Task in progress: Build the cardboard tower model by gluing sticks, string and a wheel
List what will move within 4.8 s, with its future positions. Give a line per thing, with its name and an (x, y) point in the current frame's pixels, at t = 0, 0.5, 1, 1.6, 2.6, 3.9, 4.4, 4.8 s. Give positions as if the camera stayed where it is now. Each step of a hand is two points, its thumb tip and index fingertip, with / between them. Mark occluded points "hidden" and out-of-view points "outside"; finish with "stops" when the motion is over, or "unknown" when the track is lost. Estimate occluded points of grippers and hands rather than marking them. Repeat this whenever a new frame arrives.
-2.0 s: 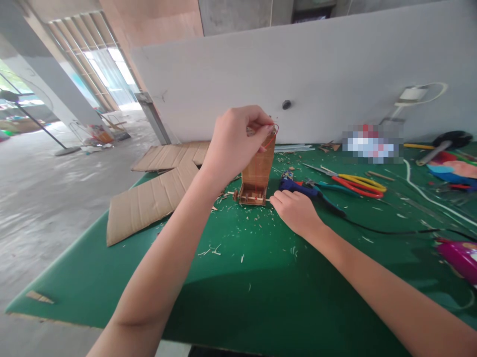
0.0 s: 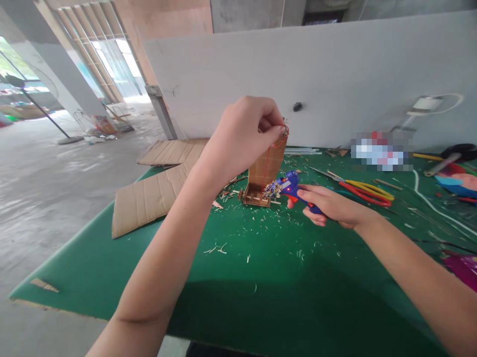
blue hot glue gun: (294, 188) (293, 189) (292, 190) (294, 192) (298, 202) (322, 224) (300, 201) (323, 206)
red string: (286, 130) (285, 130) (283, 130) (284, 131) (279, 130) (273, 131) (272, 130) (273, 136)
left hand: (277, 132)/(284, 136) (278, 132)/(284, 135) (278, 132)/(283, 136) (277, 133)/(283, 136) (271, 130)/(278, 135) (265, 130)/(274, 135) (269, 129)/(276, 131) (272, 129)/(278, 132)
right hand: (294, 193)/(290, 202) (293, 194)/(292, 203) (292, 195)/(292, 203) (294, 197)/(294, 205) (305, 213)/(293, 200) (332, 235)/(321, 218) (301, 201)/(300, 195) (281, 202)/(280, 204)

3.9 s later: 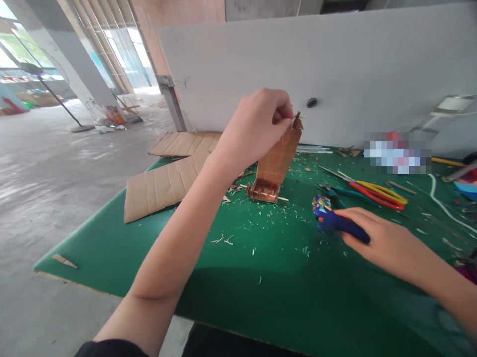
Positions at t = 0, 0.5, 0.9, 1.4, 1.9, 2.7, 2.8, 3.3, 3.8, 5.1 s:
blue hot glue gun: (335, 220) (313, 196) (330, 202) stops
left hand: (283, 122)/(292, 128) (287, 121)/(294, 123) (291, 121)/(296, 125) (294, 124)/(298, 128) (289, 123)/(297, 127) (288, 123)/(296, 126) (289, 123)/(297, 127) (292, 125)/(300, 128) (287, 122)/(292, 125) (291, 125)/(295, 127)
right hand: (341, 233)/(330, 217) (311, 198)/(309, 193) (290, 198)/(288, 200) (278, 205)/(283, 208) (270, 214)/(272, 219) (261, 258)/(270, 265) (272, 228)/(278, 234) (289, 199)/(287, 206) stops

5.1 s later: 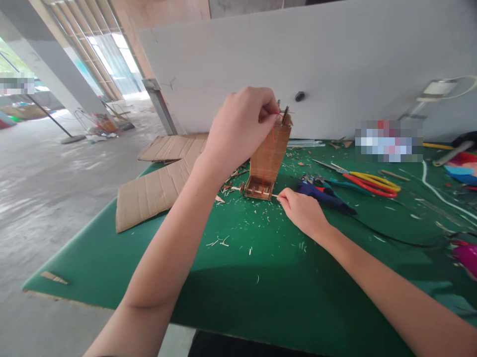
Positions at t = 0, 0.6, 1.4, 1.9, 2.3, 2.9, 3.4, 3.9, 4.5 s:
red string: (277, 123) (282, 123) (281, 130) (280, 130) (278, 132) (277, 136) stops
left hand: (274, 120)/(279, 121) (276, 121)/(281, 123) (276, 123)/(281, 125) (276, 125)/(280, 127) (273, 126)/(278, 129) (272, 131)/(275, 134) (275, 135)/(276, 138) stops

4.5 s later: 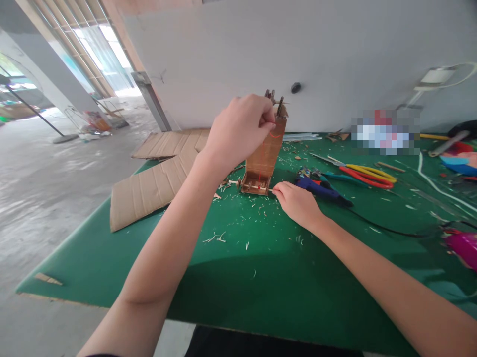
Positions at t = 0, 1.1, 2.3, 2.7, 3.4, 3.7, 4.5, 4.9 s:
red string: (273, 131) (273, 136) (273, 137) (273, 138) (274, 139) (274, 139) (289, 141) (290, 143)
left hand: (271, 126)/(272, 130) (269, 131)/(271, 135) (269, 133)/(271, 138) (267, 134)/(269, 138) (266, 135)/(271, 138) (269, 136)/(272, 138) (280, 141)/(282, 145) (283, 144)/(286, 144)

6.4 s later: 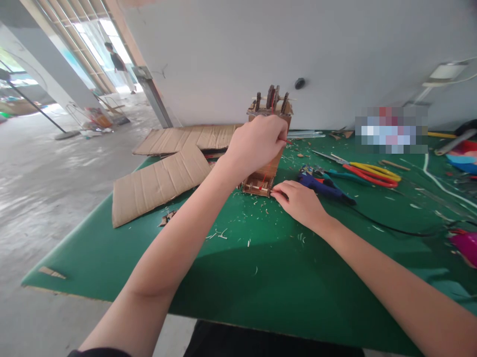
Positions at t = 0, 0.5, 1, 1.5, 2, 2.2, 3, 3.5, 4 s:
red string: (286, 142) (285, 143) (286, 145) (286, 147) (283, 147) (282, 148) (278, 148) stops
left hand: (279, 142)/(284, 143) (278, 143)/(282, 144) (280, 145)/(283, 146) (280, 147)/(282, 148) (277, 147)/(280, 149) (276, 147)/(279, 149) (273, 149)/(275, 150) stops

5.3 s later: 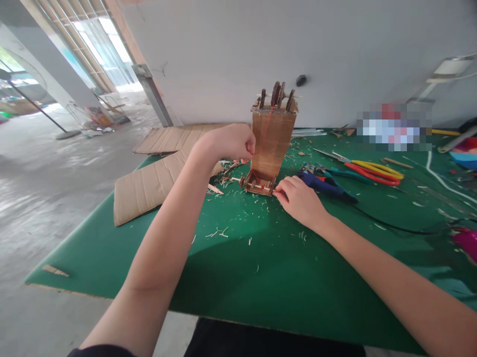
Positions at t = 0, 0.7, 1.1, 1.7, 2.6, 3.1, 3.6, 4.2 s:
cardboard tower model: (269, 145) (268, 145) (268, 145) (270, 144) (279, 142) (268, 141) (277, 142) (264, 143)
blue hot glue gun: (324, 184) (324, 184) (324, 184) (324, 184) (324, 184) (324, 184) (324, 184) (312, 177)
red string: (255, 152) (251, 149) (252, 147) (253, 149) (279, 156) (277, 161) (283, 136) (268, 136)
left hand: (248, 158)/(248, 162) (245, 157)/(244, 161) (246, 157)/(247, 160) (247, 158)/(248, 161) (269, 162)/(270, 164) (271, 172)/(270, 174) (268, 162)/(267, 164) (272, 175)/(267, 176)
right hand: (277, 192)/(279, 196) (275, 191)/(278, 196) (274, 193)/(278, 197) (272, 194)/(275, 195) (271, 194)/(276, 199) (270, 193)/(276, 199) (272, 194)/(276, 199) (311, 181)/(313, 177)

